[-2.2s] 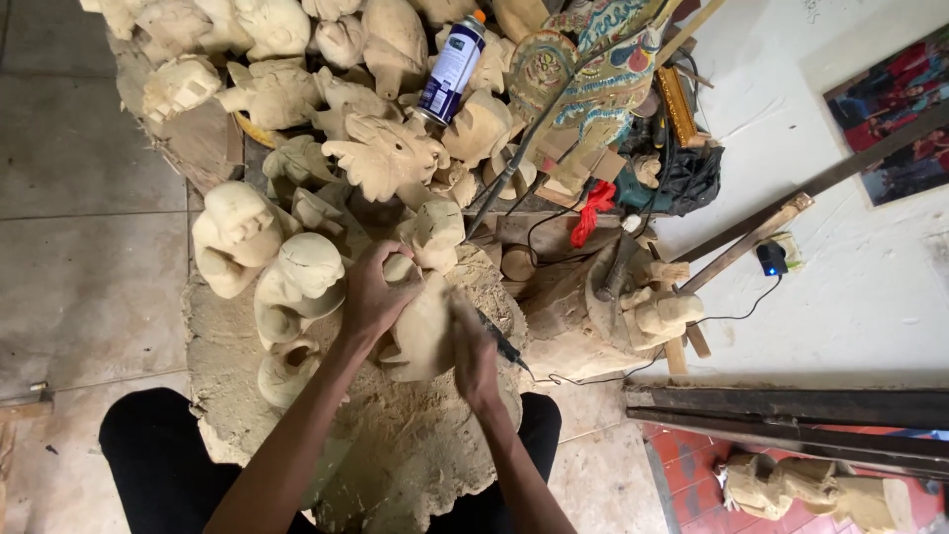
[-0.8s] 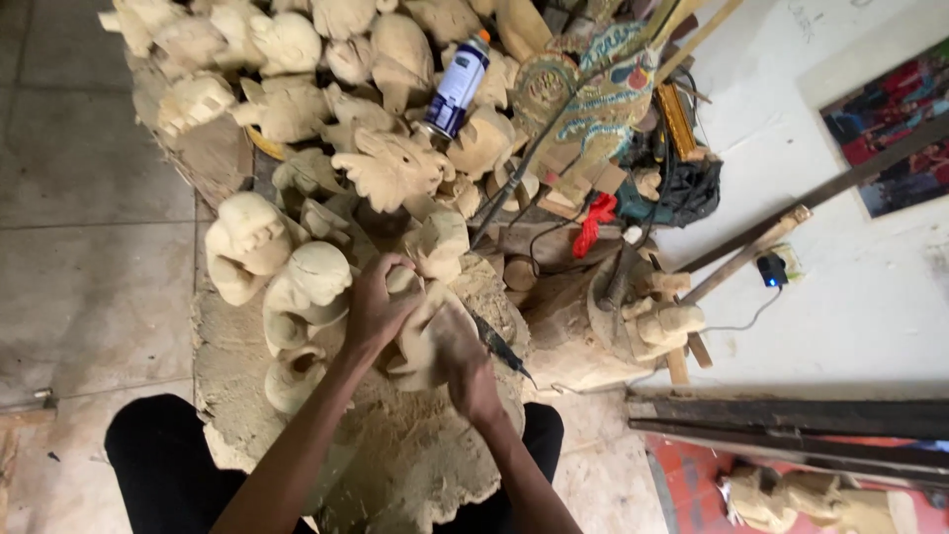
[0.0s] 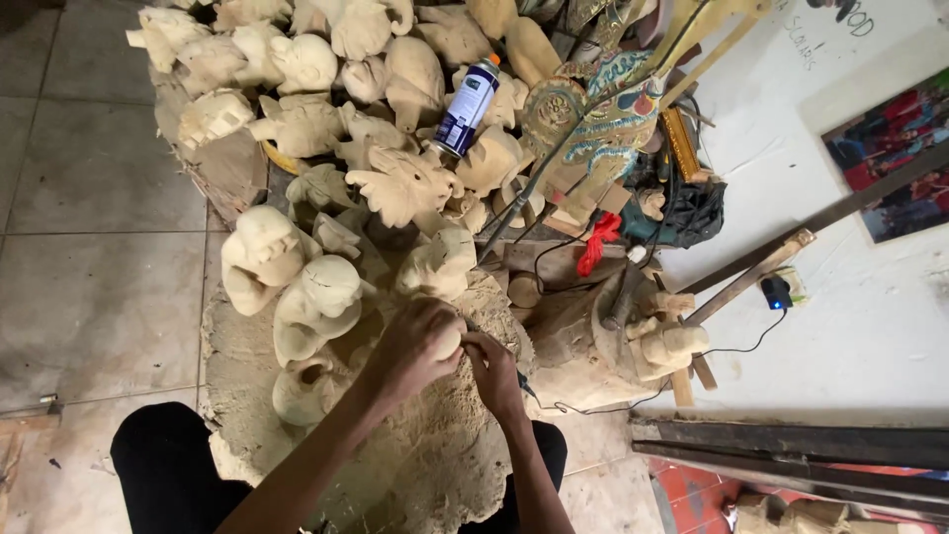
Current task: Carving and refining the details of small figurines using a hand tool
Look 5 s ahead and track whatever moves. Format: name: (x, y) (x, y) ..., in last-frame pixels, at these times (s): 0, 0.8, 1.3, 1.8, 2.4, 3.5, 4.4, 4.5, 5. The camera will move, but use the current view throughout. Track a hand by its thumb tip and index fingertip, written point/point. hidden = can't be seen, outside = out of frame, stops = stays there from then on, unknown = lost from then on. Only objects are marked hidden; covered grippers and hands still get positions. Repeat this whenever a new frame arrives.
smooth rounded wooden figurine: (437, 341) (426, 343) (426, 343) (426, 343) (426, 343) (436, 311) (430, 311) (435, 311) (441, 310)
rough blocky wooden figurine: (439, 263) (451, 257) (478, 262) (535, 270) (524, 275) (514, 276) stops
small piece of sandpaper: (469, 340) hidden hidden hidden hidden (467, 294) (456, 298) (464, 294) (453, 307)
left hand: (457, 344)/(459, 329) (452, 280)/(425, 254) (486, 281)/(454, 247) (532, 302)/(515, 265) (512, 308)/(495, 275) (433, 313)/(428, 271) (437, 308)/(431, 275) (437, 309)/(431, 277) (437, 290)/(435, 268)
right hand: (468, 348)/(460, 338) (447, 296)/(456, 246) (457, 294)/(484, 246) (505, 303)/(538, 275) (522, 313)/(554, 277) (473, 316)/(459, 299) (459, 314)/(448, 298) (471, 318)/(463, 310) (457, 333)/(447, 326)

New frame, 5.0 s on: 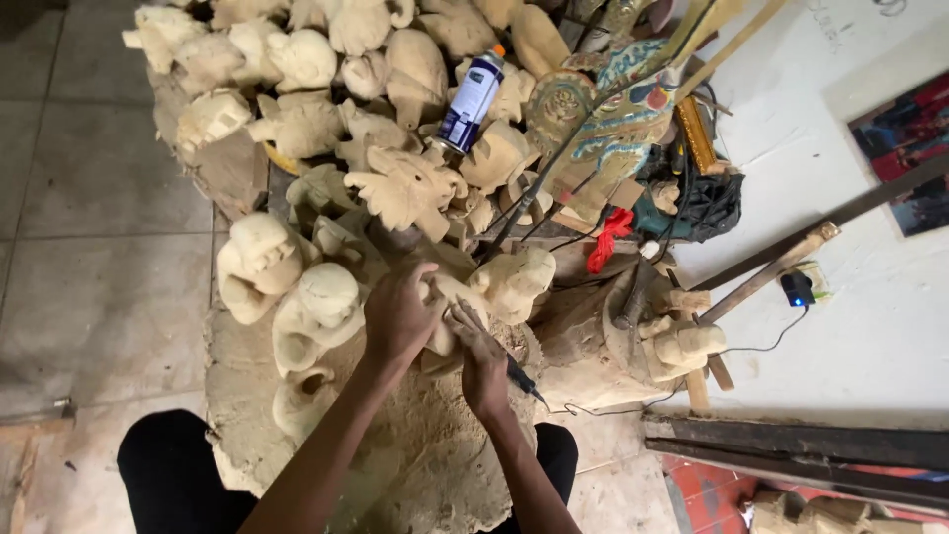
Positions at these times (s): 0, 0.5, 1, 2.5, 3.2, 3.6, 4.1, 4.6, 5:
smooth rounded wooden figurine: (440, 314) (438, 312) (445, 321) (456, 297) (452, 311) (455, 297) (450, 307) (449, 315) (455, 296)
small piece of sandpaper: (454, 311) (453, 306) (467, 298) (462, 302) (486, 281) (450, 308) (468, 301) (478, 290) (449, 310)
left hand: (436, 294)/(435, 271) (430, 297)/(433, 279) (448, 309)/(453, 291) (459, 336)/(445, 270) (450, 344)/(444, 272) (452, 341)/(444, 273) (451, 345)/(442, 276) (449, 350)/(440, 280) (447, 335)/(437, 271)
right hand: (458, 338)/(448, 331) (440, 328)/(424, 310) (464, 329)/(454, 311) (460, 325)/(451, 307) (491, 295)/(480, 281) (453, 331)/(437, 315) (467, 323)/(453, 298) (477, 318)/(465, 302) (454, 334)/(437, 320)

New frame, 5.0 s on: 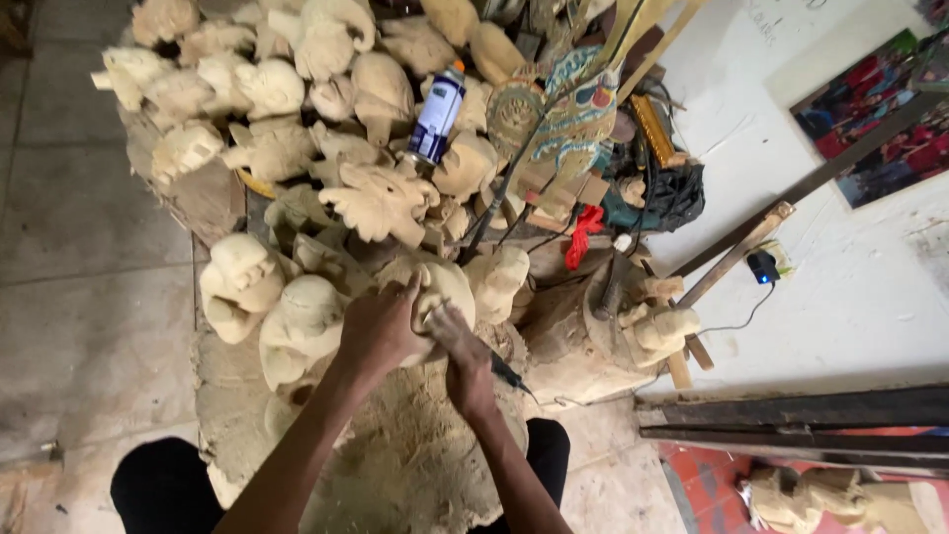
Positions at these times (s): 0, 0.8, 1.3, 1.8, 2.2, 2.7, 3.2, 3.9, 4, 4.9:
small piece of sandpaper: (432, 314) (440, 306) (450, 301) (437, 310) (467, 303) (462, 292) (460, 283) (447, 300) (466, 286) (435, 310)
left hand: (432, 339)/(419, 279) (438, 345)/(417, 277) (431, 337)/(423, 271) (422, 337)/(424, 287) (429, 343)/(428, 304) (427, 342)/(428, 288) (422, 333)/(427, 281) (419, 350)/(427, 302) (417, 357)/(426, 305) (434, 360)/(428, 298)
right hand: (439, 337)/(421, 325) (450, 319)/(439, 311) (450, 323)/(440, 307) (442, 331)/(423, 317) (439, 339)/(421, 324) (466, 314)/(454, 295) (470, 315)/(456, 298) (456, 327)/(439, 317) (472, 306)/(459, 291) (436, 330)/(424, 313)

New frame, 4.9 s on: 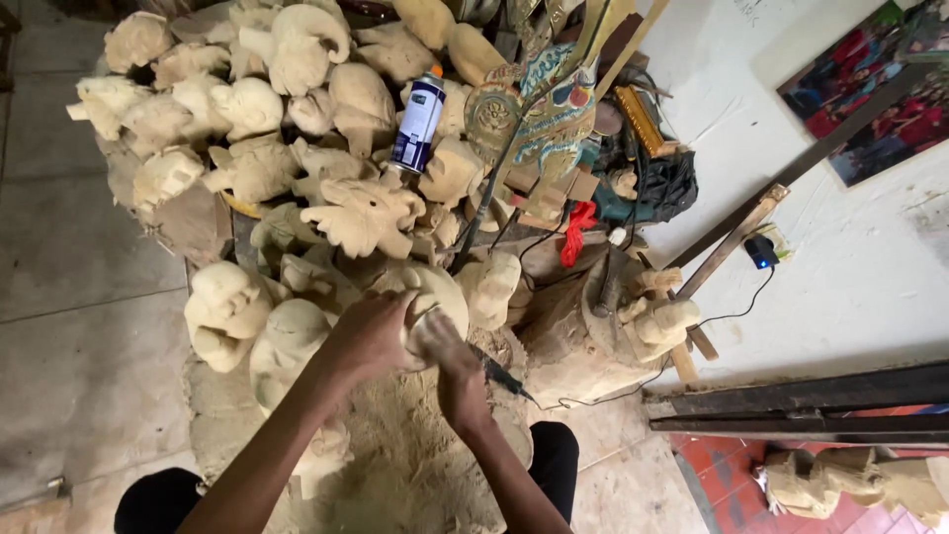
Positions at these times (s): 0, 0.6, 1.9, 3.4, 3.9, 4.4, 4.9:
smooth rounded wooden figurine: (429, 307) (424, 316) (422, 326) (421, 323) (420, 328) stops
small piece of sandpaper: (426, 323) (445, 312) (438, 324) (442, 329) (454, 320) stops
left hand: (428, 375)/(418, 311) (411, 352)/(416, 296) (415, 354)/(412, 300) (420, 353)/(402, 290) (424, 364)/(405, 291) (425, 370)/(413, 293) (433, 353)/(413, 296)
right hand: (428, 343)/(415, 327) (452, 336)/(437, 319) (432, 338)/(423, 327) (440, 350)/(429, 349) (455, 336)/(449, 332) (442, 331)/(438, 328) (449, 332)/(436, 327)

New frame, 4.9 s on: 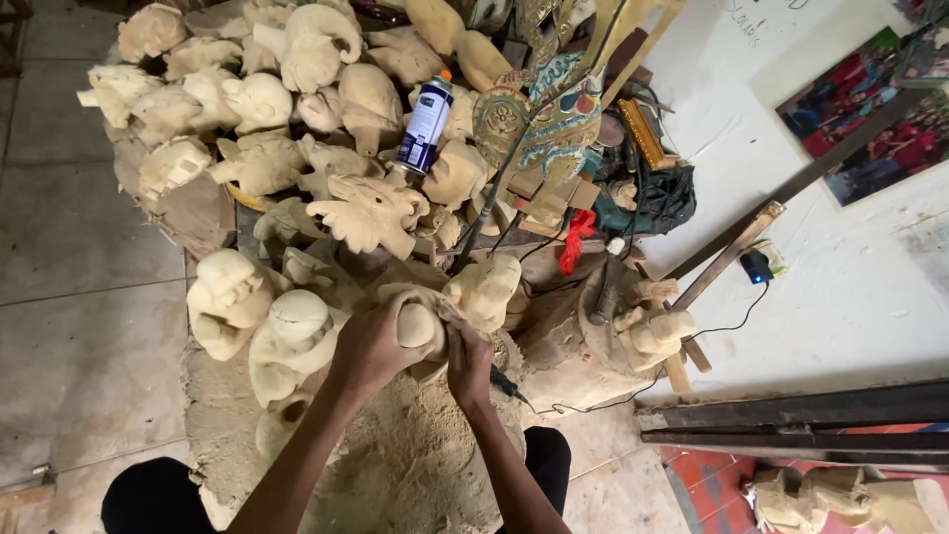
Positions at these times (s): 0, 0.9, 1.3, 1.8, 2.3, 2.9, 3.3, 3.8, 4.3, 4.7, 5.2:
smooth rounded wooden figurine: (418, 328) (423, 322) (425, 322) (432, 324) (435, 327) (438, 317) (434, 317) (436, 316) (425, 324) (434, 323) (437, 321)
small piece of sandpaper: (449, 316) (427, 305) (463, 288) (458, 283) (455, 282) (455, 285) (440, 287) (442, 294) (424, 299) (475, 284) (469, 293)
left hand: (433, 348)/(416, 291) (447, 340)/(433, 295) (445, 347)/(429, 280) (448, 317)/(426, 260) (451, 319)/(440, 268) (460, 326)/(432, 272) (463, 330)/(449, 282) (462, 331)/(442, 284) (424, 282)/(451, 286) (458, 351)/(436, 287) (450, 338)/(423, 290)
right hand: (450, 328)/(438, 324) (429, 323)/(408, 317) (467, 297)/(454, 292) (460, 298)/(448, 297) (457, 299)/(445, 292) (457, 300)/(444, 294) (445, 300)/(431, 295) (447, 308)/(436, 296) (432, 314)/(413, 310) (481, 297)/(467, 289) (467, 302)/(454, 294)

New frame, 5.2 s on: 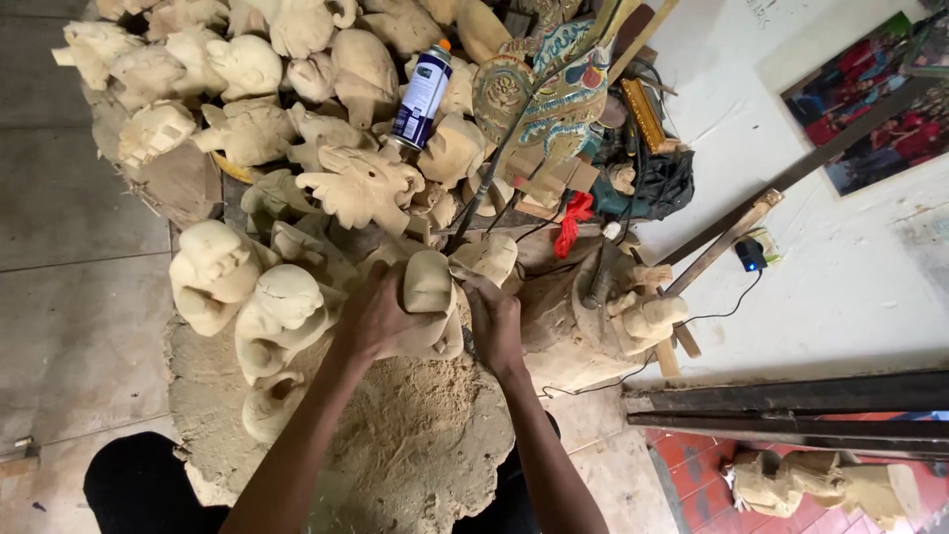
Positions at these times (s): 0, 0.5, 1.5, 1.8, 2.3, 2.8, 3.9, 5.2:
smooth rounded wooden figurine: (427, 301) (418, 304) (418, 312) (421, 308) (423, 306) (417, 306) (409, 307) (417, 323)
small piece of sandpaper: (461, 273) (461, 276) (440, 264) (451, 254) (455, 248) (444, 258) hidden (438, 353)
left hand: (441, 318)/(413, 268) (422, 327)/(411, 266) (433, 309)/(432, 254) (442, 312)/(430, 255) (443, 314)/(423, 252) (444, 305)/(407, 246) (430, 295)/(399, 242) (435, 336)/(412, 268)
right hand: (459, 281)/(445, 273) (462, 290)/(452, 280) (435, 289)/(417, 286) (445, 270)/(434, 265) (459, 262)/(449, 255) (447, 274)/(435, 264) (476, 314)/(470, 312) (486, 350)/(484, 323)

